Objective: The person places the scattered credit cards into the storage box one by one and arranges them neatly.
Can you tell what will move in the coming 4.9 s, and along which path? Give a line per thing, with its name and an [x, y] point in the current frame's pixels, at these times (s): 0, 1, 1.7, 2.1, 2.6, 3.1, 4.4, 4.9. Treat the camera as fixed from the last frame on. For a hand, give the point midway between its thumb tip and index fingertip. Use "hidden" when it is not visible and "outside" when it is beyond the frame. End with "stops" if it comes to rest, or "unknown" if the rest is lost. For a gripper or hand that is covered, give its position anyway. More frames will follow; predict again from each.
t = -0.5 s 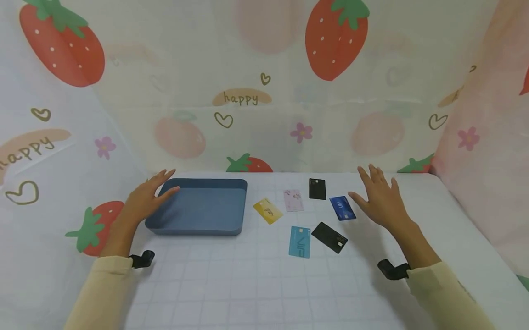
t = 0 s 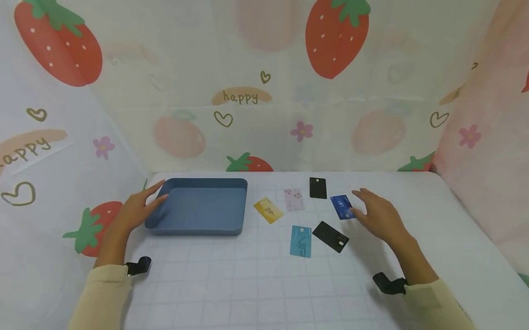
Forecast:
left hand: [170, 188] [164, 196] [166, 197] stops
right hand: [343, 199] [337, 212] [336, 217] [329, 228] [326, 235] [327, 236] [329, 237] [333, 234]

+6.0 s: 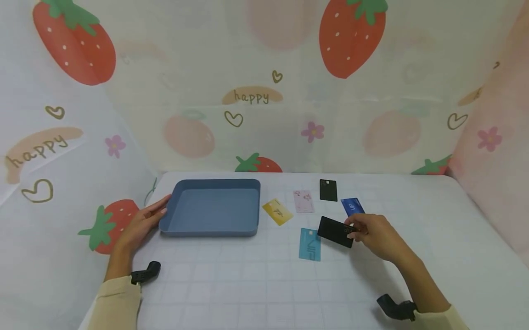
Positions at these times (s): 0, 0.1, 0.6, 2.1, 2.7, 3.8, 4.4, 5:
black credit card: [336, 232] [335, 231] [330, 230] [293, 218] [275, 210] [243, 199] [230, 195] [224, 197]
right hand: [338, 227] [336, 227] [334, 225] [296, 212] [279, 203] [250, 193] [237, 189] [230, 191]

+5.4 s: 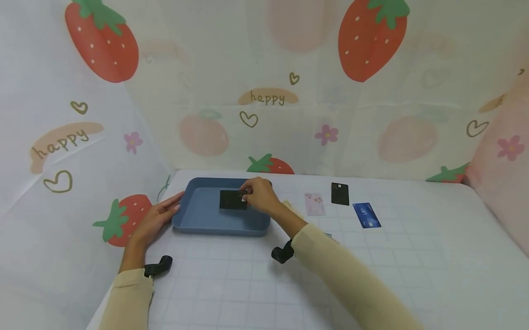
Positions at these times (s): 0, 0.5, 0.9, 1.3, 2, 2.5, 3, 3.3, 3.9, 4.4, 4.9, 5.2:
black credit card: [234, 199] [230, 203] [226, 204] [224, 205] [219, 204] [214, 199] [207, 198] stops
right hand: [240, 192] [236, 195] [234, 196] [230, 195] [228, 193] [225, 193] [214, 192] [208, 193] [212, 191] [209, 196] [211, 203] [218, 205]

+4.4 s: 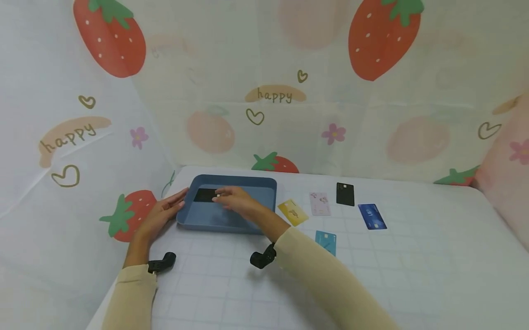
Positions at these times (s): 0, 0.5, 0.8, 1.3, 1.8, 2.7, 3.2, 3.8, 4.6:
right hand: [214, 194] [216, 200] [223, 203] [242, 213] [268, 218] [306, 217] [314, 226] [314, 237] [314, 239]

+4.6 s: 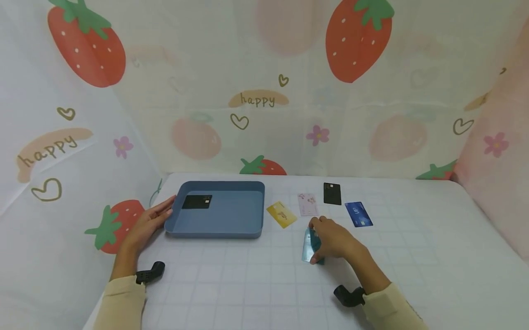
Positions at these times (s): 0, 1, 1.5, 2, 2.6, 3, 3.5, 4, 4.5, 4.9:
teal VIP card: [312, 247] [315, 253] [308, 247] [302, 236] [301, 229] [298, 231] [289, 231] [276, 227] [262, 218] [253, 213]
right hand: [303, 239] [308, 231] [307, 225] [305, 217] [304, 210] [303, 210] [297, 210] [286, 204] [274, 197] [264, 193]

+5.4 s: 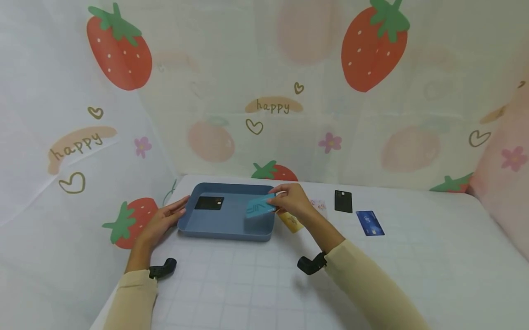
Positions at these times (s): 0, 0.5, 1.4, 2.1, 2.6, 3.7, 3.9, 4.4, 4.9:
teal VIP card: [261, 205] [250, 204] [245, 206] [239, 205] [235, 204] stops
right hand: [264, 195] [254, 194] [248, 196] [246, 196] [244, 197] [243, 198] [243, 198] [241, 198] [237, 201]

